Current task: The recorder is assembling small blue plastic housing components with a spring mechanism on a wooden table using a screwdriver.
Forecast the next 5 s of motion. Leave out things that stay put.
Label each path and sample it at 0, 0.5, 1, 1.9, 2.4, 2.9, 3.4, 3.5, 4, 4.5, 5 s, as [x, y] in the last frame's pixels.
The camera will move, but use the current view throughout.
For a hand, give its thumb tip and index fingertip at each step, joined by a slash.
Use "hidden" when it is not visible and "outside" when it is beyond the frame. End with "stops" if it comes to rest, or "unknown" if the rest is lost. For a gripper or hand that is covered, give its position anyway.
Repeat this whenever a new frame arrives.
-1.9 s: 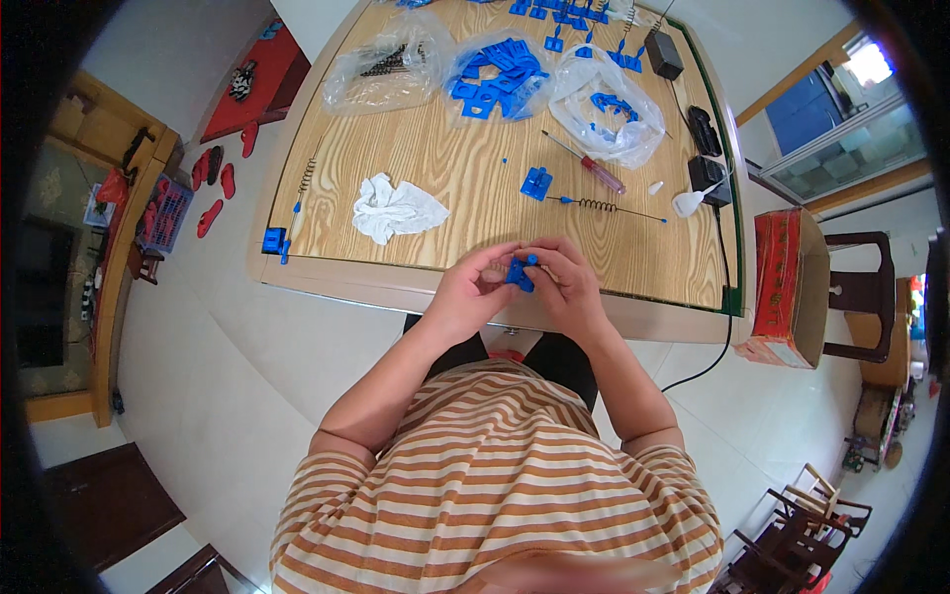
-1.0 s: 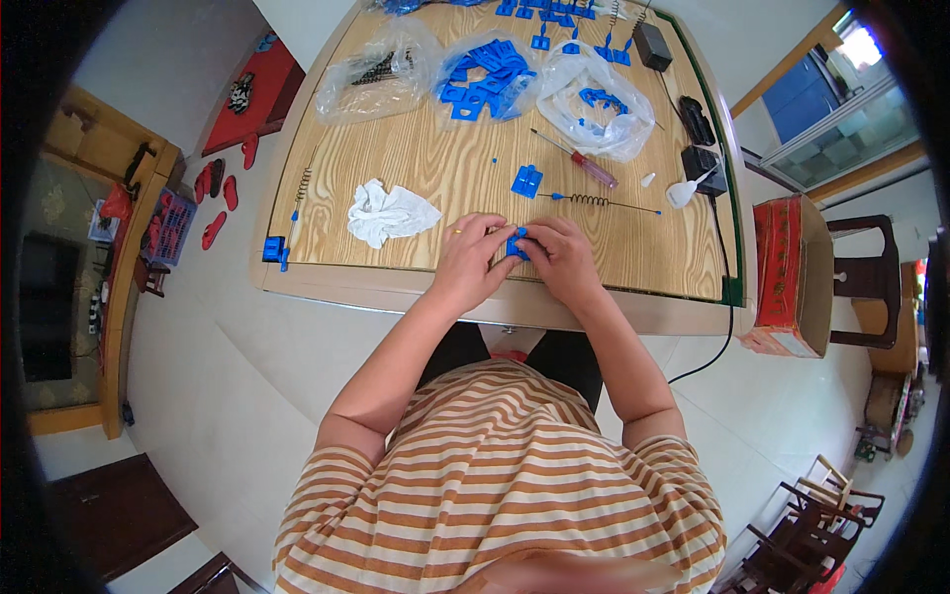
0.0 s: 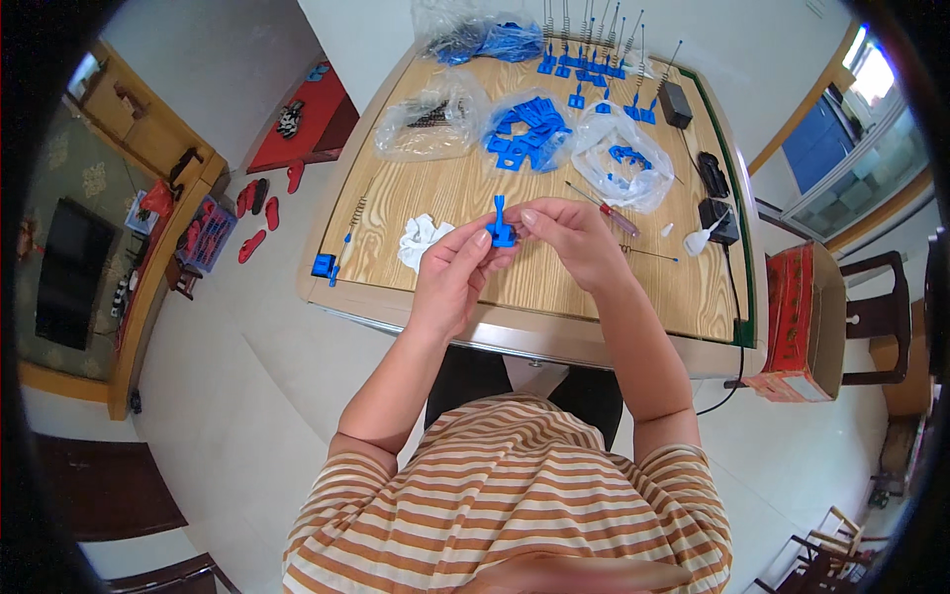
blue plastic base with stem: [500, 229] [492, 253] [490, 261] [512, 269] [510, 269] [512, 274] [504, 276] [503, 276] [499, 278] stops
left hand: [484, 236]/[496, 215] [461, 241]/[499, 236] [460, 248]/[497, 245] [511, 281]/[510, 253] [515, 285]/[509, 254] [516, 293]/[502, 247] [513, 299]/[497, 261] [510, 300]/[494, 261] [512, 300]/[487, 266] [510, 298]/[484, 268] [505, 293]/[487, 271]
right hand: [523, 218]/[508, 219] [510, 233]/[500, 231] [504, 249]/[497, 246] [525, 253]/[516, 248] [524, 253]/[516, 247] [530, 274]/[525, 258] [522, 272]/[511, 259] [521, 271]/[508, 257] [514, 267]/[502, 257] stops

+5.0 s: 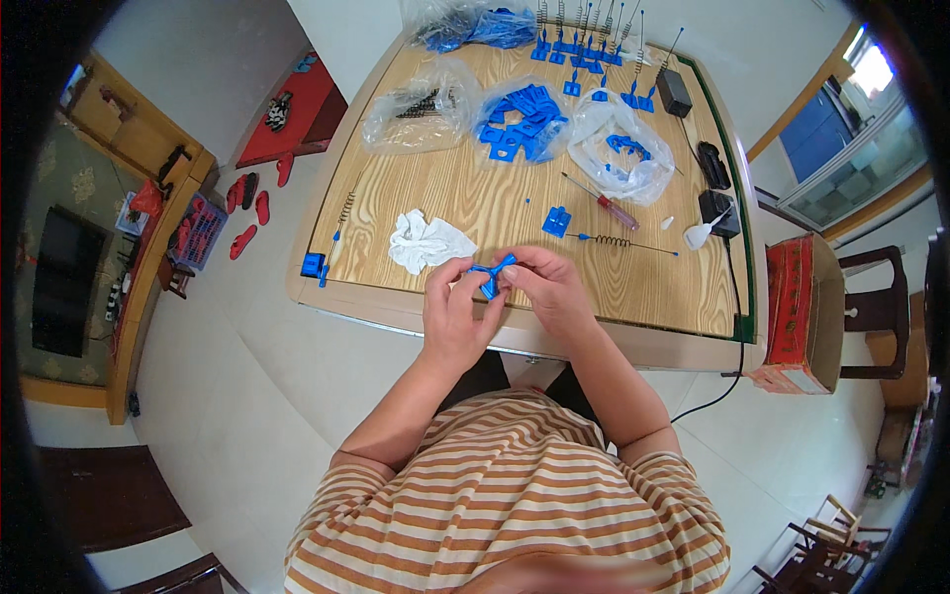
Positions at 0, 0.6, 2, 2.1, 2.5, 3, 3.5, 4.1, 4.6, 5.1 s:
blue plastic base with stem: [491, 278] [491, 275] [492, 287] [492, 287] [499, 289] [511, 286] [502, 286] [505, 288] [516, 288] [523, 262]
left hand: [501, 292]/[482, 271] [503, 294]/[486, 263] [469, 268]/[503, 271] [469, 267]/[504, 270] [473, 267]/[510, 273] [490, 276]/[507, 265] [497, 277]/[506, 272] [499, 274]/[508, 282] [517, 288]/[519, 271] [520, 268]/[521, 254]
right hand: [508, 270]/[496, 259] [508, 266]/[501, 260] [502, 270]/[497, 262] [502, 271]/[498, 261] [505, 271]/[501, 263] [515, 267]/[511, 266] [514, 270]/[506, 268] [512, 271]/[506, 267] [521, 287]/[522, 273] [531, 272]/[533, 258]

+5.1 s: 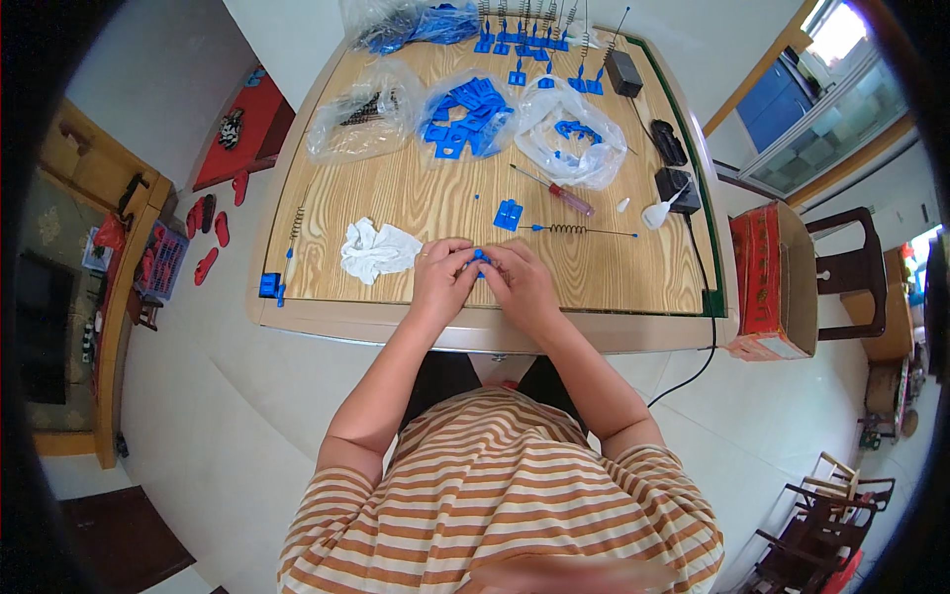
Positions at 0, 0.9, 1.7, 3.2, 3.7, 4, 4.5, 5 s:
right hand: [487, 269]/[488, 255] [551, 269]/[553, 264] [572, 237]/[576, 218] [571, 251]/[572, 241] [577, 249]/[579, 236] [578, 249]/[581, 231] [576, 253]/[578, 240] [657, 228]/[668, 227]

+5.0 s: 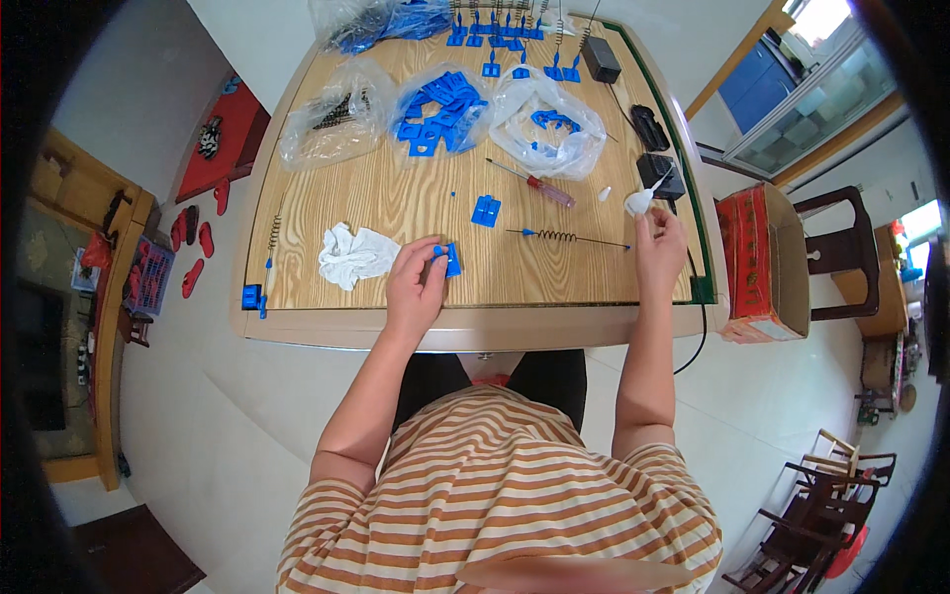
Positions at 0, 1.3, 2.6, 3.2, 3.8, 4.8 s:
white glue bottle: [640, 202] [629, 214] [586, 259] [573, 253] [630, 199] [627, 200]
right hand: [641, 216]/[652, 214] [622, 222]/[631, 216] [578, 273]/[586, 255] [572, 264]/[579, 244] [620, 203]/[629, 206] [459, 190]/[463, 185]

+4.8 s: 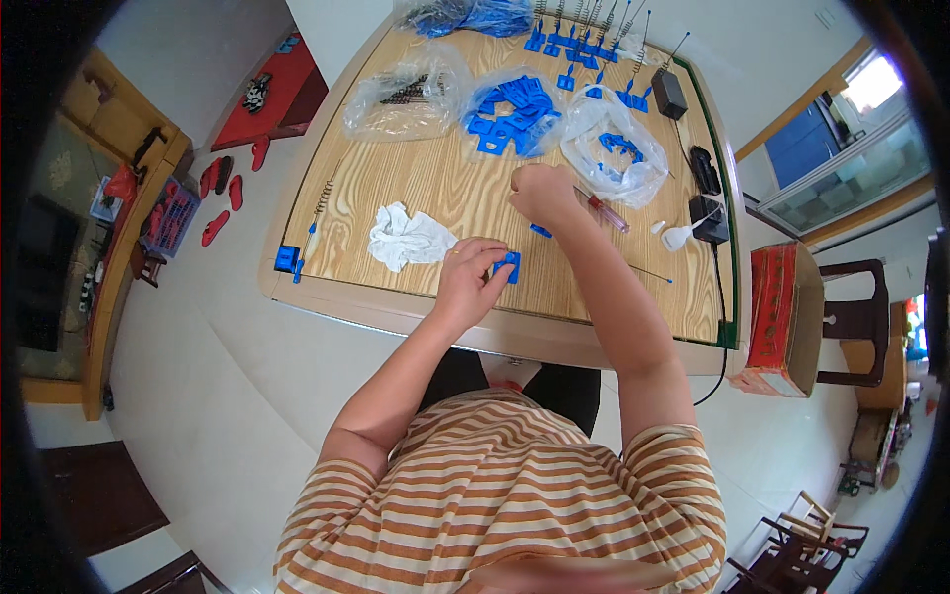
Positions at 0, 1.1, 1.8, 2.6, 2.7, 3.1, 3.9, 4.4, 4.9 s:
white glue bottle: [677, 236] [677, 236] [675, 235] [675, 234] [677, 235] [676, 232] [677, 248] [609, 283] [624, 272]
tiny blue cap: [512, 195] hidden [575, 211] stops
right hand: [518, 194]/[521, 190] [569, 208]/[578, 208] [661, 245]/[663, 250] [670, 243]/[678, 235] [669, 243]/[678, 234] [667, 238]/[679, 231] [667, 255]/[675, 242] [604, 295]/[607, 274] [626, 283]/[633, 263]

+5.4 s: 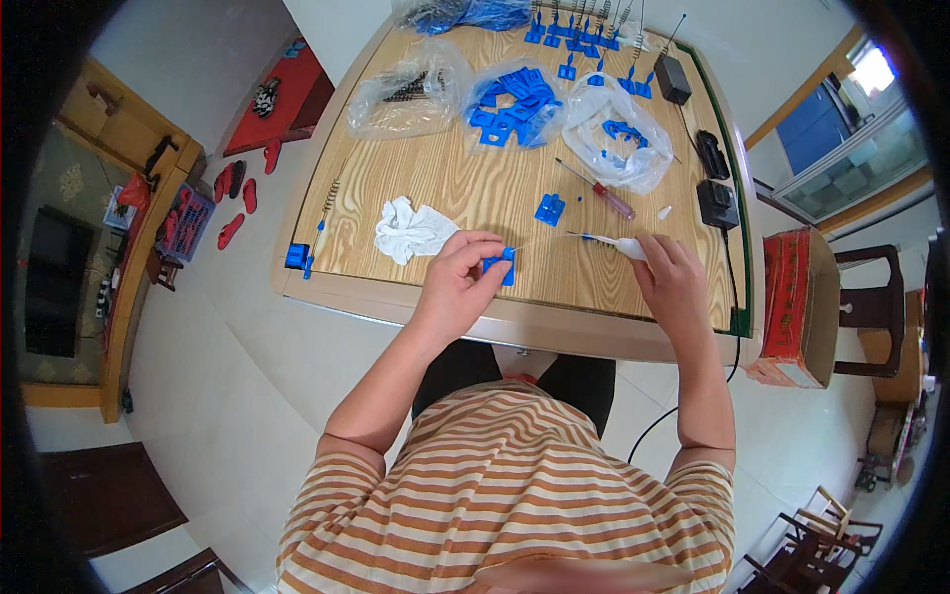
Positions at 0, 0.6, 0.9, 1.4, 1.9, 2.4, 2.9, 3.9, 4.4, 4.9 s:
blue plastic base with stem: [502, 264] [498, 265] [498, 265] [497, 265] [494, 266] [490, 264] [472, 249] [441, 226] [442, 234] [504, 256]
white glue bottle: [632, 248] [633, 247] [633, 248] [635, 247] [636, 245] [637, 229] [619, 205] [529, 132] [541, 172] [619, 211]
crumpled white tissue: [411, 230] [411, 230] [411, 230] [411, 230] [411, 230] [411, 230] [411, 230] [411, 230] [418, 225] [487, 247]
left hand: [503, 267]/[504, 250] [503, 268]/[504, 251] [504, 268]/[504, 251] [502, 268]/[504, 252] [499, 268]/[502, 252] [497, 266]/[498, 251] [477, 252]/[476, 237] [445, 223]/[442, 210] [444, 234]/[441, 224] [506, 256]/[505, 245]
right hand: [637, 259]/[643, 240] [640, 259]/[646, 240] [642, 260]/[647, 241] [644, 259]/[650, 239] [647, 258]/[650, 236] [657, 242]/[653, 215] [645, 217]/[637, 188] [570, 132]/[562, 123] [571, 175]/[567, 167] [647, 218]/[637, 196]

